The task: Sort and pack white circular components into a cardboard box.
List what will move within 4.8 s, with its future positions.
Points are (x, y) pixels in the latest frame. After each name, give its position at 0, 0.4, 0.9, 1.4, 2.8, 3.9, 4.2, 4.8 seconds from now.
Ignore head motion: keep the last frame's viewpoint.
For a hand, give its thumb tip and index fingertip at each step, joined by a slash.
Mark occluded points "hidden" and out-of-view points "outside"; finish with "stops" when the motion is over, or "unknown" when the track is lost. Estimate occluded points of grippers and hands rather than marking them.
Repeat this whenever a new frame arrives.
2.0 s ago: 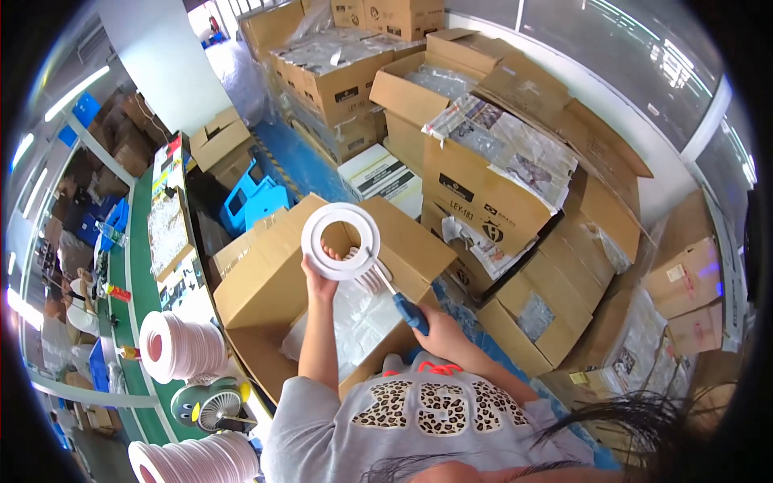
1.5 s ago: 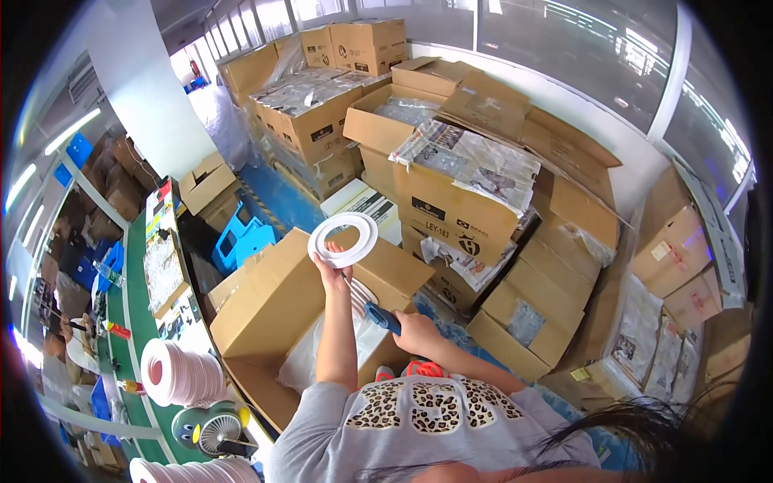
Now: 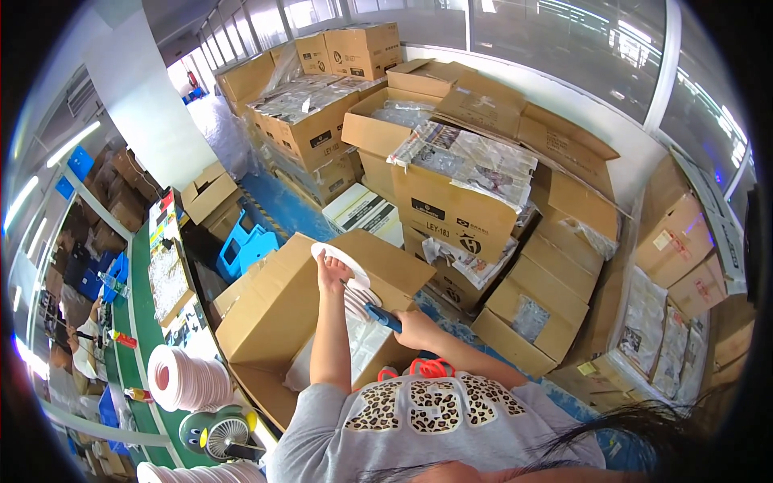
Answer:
blue air blow gun with red hose: (382, 316) (388, 309) (385, 310) (377, 313) (398, 302) (393, 308) (396, 310) (441, 319)
white plastic ring: (341, 264) (337, 263) (311, 261) (310, 246) (326, 279) (143, 347) (166, 379) (159, 378)
left hand: (318, 251)/(332, 249) (318, 247)/(328, 247) (284, 255)/(296, 250) (271, 255)/(289, 240) (289, 268)/(299, 263) (169, 354)/(164, 349) (180, 370)/(165, 367) (340, 328)/(337, 329)
right hand: (396, 329)/(392, 318) (402, 324)/(402, 315) (400, 322)/(400, 314) (397, 328)/(395, 317) (409, 319)/(409, 300) (403, 323)/(402, 307) (404, 327)/(404, 312) (430, 336)/(435, 320)

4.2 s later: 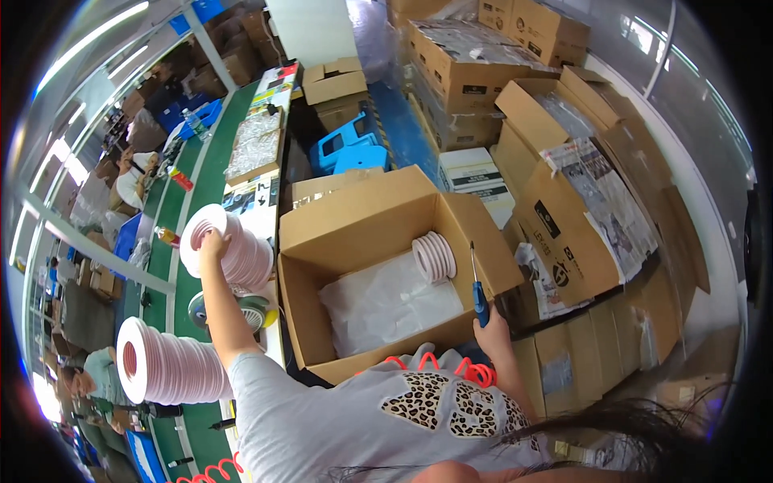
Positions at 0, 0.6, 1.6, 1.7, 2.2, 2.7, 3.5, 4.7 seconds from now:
blue air blow gun with red hose: (479, 301) (512, 335) (505, 340) (502, 331) (464, 299) (474, 261) (495, 268) (493, 265)
white plastic ring: hidden hidden (404, 276) (395, 265) (463, 188) (486, 199) (457, 189) (465, 197)
left hand: (225, 237)/(211, 226) (404, 275)/(400, 272) (392, 266)/(395, 270) (381, 257)/(386, 259) (422, 198)/(441, 190) (444, 204)/(462, 198) (419, 200)/(436, 191) (430, 204)/(442, 193)
right hand: (477, 321)/(485, 307) (493, 344)/(506, 332) (493, 351)/(505, 339) (494, 344)/(504, 329) (471, 321)/(477, 306) (481, 284)/(487, 273) (497, 289)/(502, 285) (488, 285)/(496, 274)

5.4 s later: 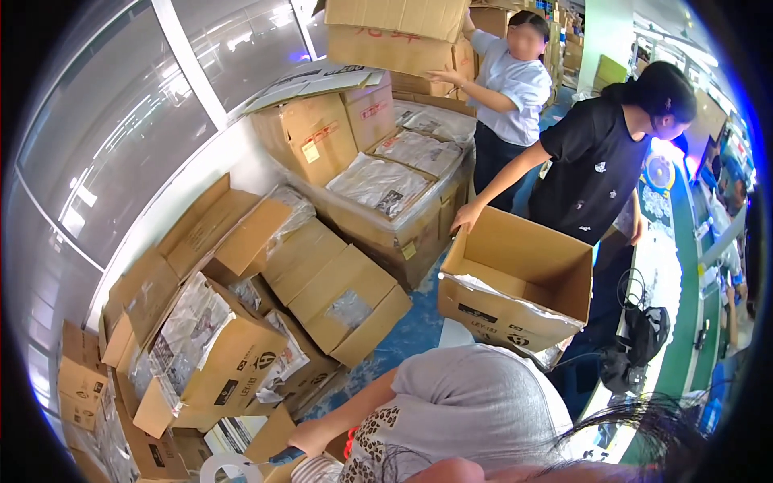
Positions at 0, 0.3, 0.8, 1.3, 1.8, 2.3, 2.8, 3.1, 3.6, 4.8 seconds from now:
blue air blow gun with red hose: (286, 455) (298, 472) outside (337, 482) outside outside outside outside outside outside
white plastic ring: (230, 475) (245, 482) outside outside outside outside hidden hidden hidden hidden
left hand: (215, 443)/(209, 431) (224, 444)/(218, 431) outside outside outside outside unknown
right hand: (309, 451)/(293, 450) (320, 462)/(307, 461) (350, 472)/(339, 476) (348, 467)/(337, 470) (357, 473)/(347, 480) outside outside outside (335, 482)/outside (343, 479)/outside

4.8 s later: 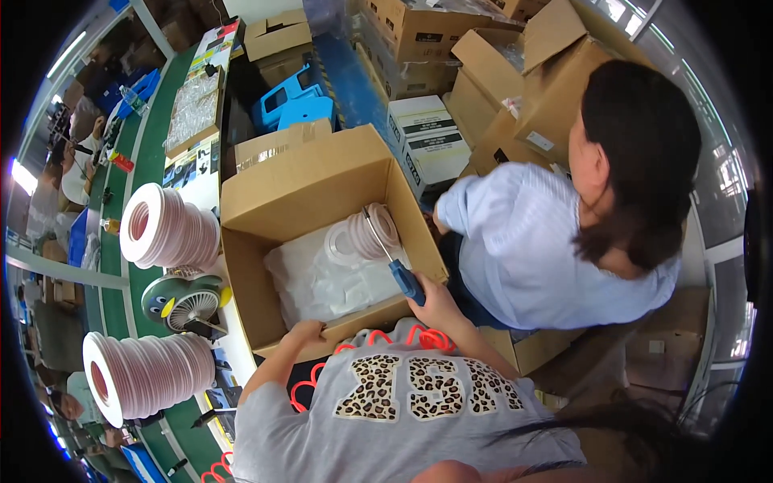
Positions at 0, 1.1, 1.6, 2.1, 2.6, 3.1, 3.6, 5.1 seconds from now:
blue air blow gun with red hose: (406, 280) (409, 311) (406, 307) (469, 300) (492, 291) (502, 255) (516, 252) (475, 290)
white plastic ring: hidden (372, 232) (349, 269) (445, 180) (527, 200) (517, 212) (501, 203) (481, 196)
left hand: (323, 342)/(325, 328) (369, 247)/(368, 245) (351, 255)/(347, 255) (403, 167)/(432, 168) (493, 178)/(515, 184) (483, 193)/(506, 198) (467, 187)/(490, 188) (464, 177)/(468, 181)
right hand: (412, 296)/(411, 273) (407, 326)/(412, 306) (411, 322)/(410, 300) (466, 316)/(474, 298) (487, 308)/(493, 298) (497, 276)/(500, 268) (509, 272)/(510, 263) (475, 310)/(483, 295)

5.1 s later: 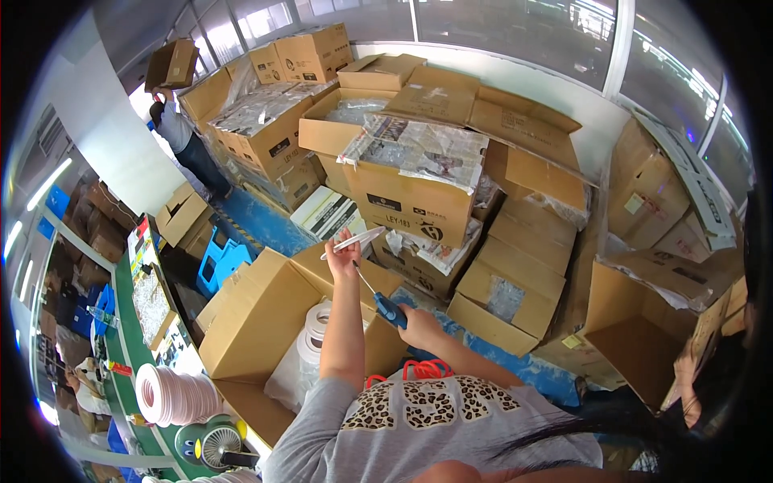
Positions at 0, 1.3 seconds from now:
blue air blow gun with red hose: (389, 310) (373, 301)
white plastic ring: (354, 242) outside
left hand: (330, 239)/(336, 239) outside
right hand: (401, 324)/(400, 309) (380, 319)/(371, 308)

